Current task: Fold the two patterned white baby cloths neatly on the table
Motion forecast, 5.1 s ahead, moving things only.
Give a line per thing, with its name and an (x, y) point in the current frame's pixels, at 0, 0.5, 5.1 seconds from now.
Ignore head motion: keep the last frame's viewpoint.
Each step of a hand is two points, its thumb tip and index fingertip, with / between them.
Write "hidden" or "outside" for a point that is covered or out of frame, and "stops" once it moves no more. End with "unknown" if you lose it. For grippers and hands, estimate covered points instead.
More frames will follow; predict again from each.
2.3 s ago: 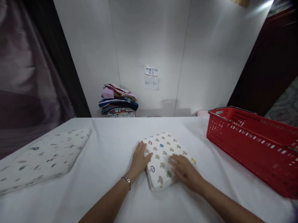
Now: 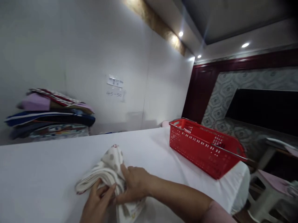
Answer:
white cloth with grey mushroom print: (113, 180) (121, 184) hidden
left hand: (116, 183)/(106, 174) (127, 187)/(114, 173) outside
right hand: (114, 205)/(122, 166) (125, 201)/(129, 174) unknown

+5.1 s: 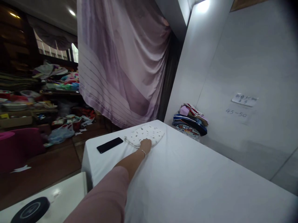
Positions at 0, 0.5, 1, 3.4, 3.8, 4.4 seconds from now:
white cloth with small colourful motifs: (144, 135) (210, 211) outside (210, 214) (203, 209) (203, 209)
left hand: (152, 146)/(150, 143) outside (203, 195)/(202, 193) (157, 177)/(153, 185) (166, 157)/(163, 154) (179, 179)/(180, 170)

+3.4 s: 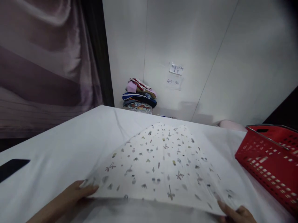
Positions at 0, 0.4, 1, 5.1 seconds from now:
left hand: (101, 180)/(100, 189) (111, 150)/(108, 147) (134, 159)/(135, 150) (104, 192)/(102, 197)
right hand: (217, 195)/(224, 218) (213, 197)/(212, 210) (179, 131)/(177, 129) (226, 213)/(225, 218)

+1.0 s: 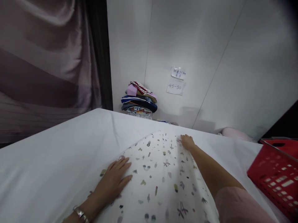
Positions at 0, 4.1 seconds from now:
white cloth with small colourful motifs: (156, 180) (163, 184)
left hand: (130, 176)/(131, 164) outside
right hand: (182, 140)/(180, 138) outside

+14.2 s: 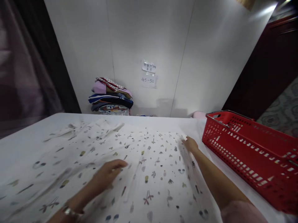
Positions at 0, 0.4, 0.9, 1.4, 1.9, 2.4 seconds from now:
white cloth with small colourful motifs: (114, 170) (110, 165) (106, 169) (103, 176) stops
left hand: (121, 167)/(125, 167) (151, 152)/(153, 152) (141, 157)/(141, 155) (141, 158)/(141, 160) (143, 162)/(144, 160) (142, 164)/(143, 155)
right hand: (184, 140)/(184, 140) (159, 163)/(155, 160) (184, 138)/(186, 139) (148, 158)/(145, 153) (150, 165)/(144, 158) (149, 169)/(141, 162)

